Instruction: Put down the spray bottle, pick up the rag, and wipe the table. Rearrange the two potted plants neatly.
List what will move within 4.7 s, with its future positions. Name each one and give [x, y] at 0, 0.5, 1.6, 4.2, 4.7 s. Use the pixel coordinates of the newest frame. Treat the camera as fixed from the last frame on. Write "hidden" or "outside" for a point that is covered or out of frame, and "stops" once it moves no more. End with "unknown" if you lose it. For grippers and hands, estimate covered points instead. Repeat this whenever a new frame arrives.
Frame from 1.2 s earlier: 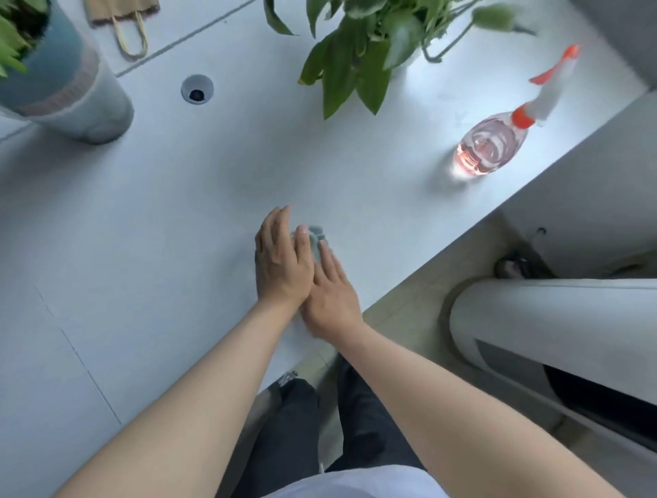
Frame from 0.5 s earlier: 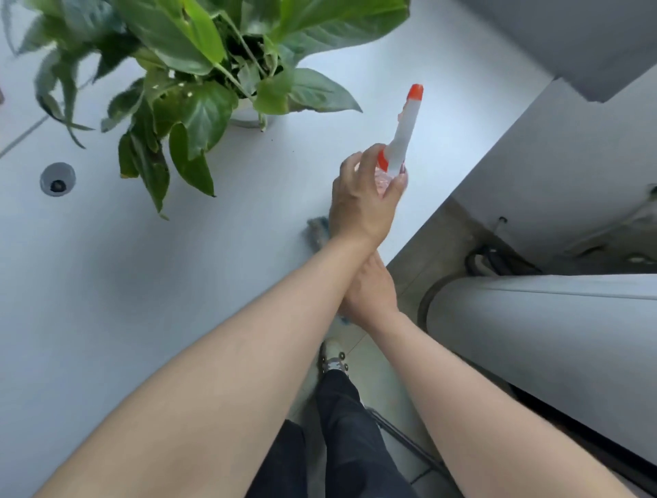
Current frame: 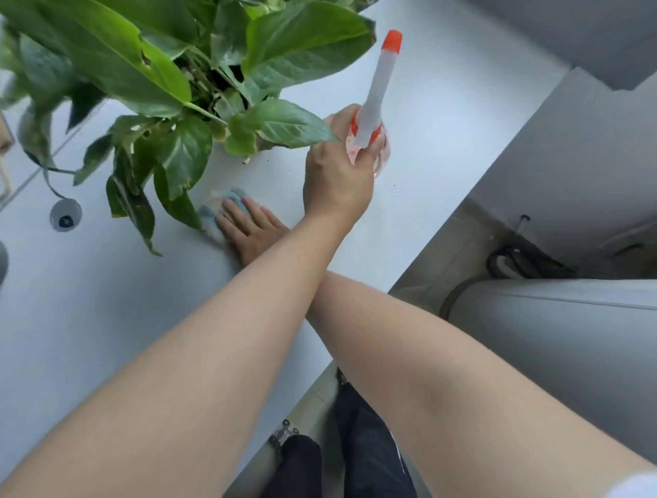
pink spray bottle with white and orange nozzle: [369, 165] [355, 131] [363, 143] [317, 210] [317, 210]
blue and white rag: [373, 217] [429, 175] [498, 168] [387, 217] [387, 217]

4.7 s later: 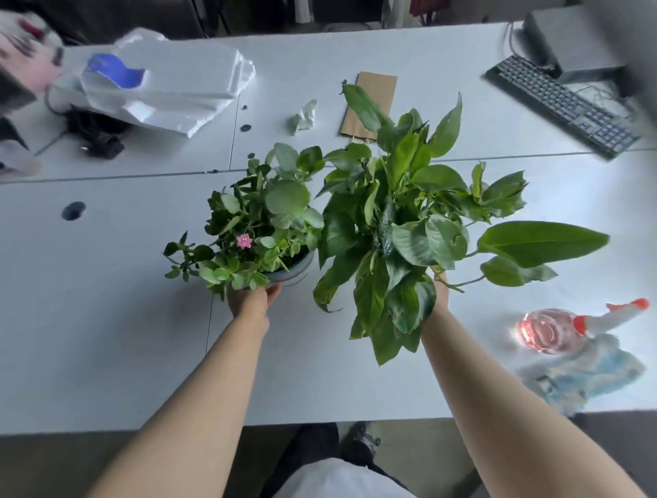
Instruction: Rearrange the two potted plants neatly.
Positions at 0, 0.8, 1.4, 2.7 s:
pink spray bottle with white and orange nozzle: [562, 330] [562, 330] [524, 316] [451, 294]
blue and white rag: [587, 374] [587, 374] [587, 374] [540, 373]

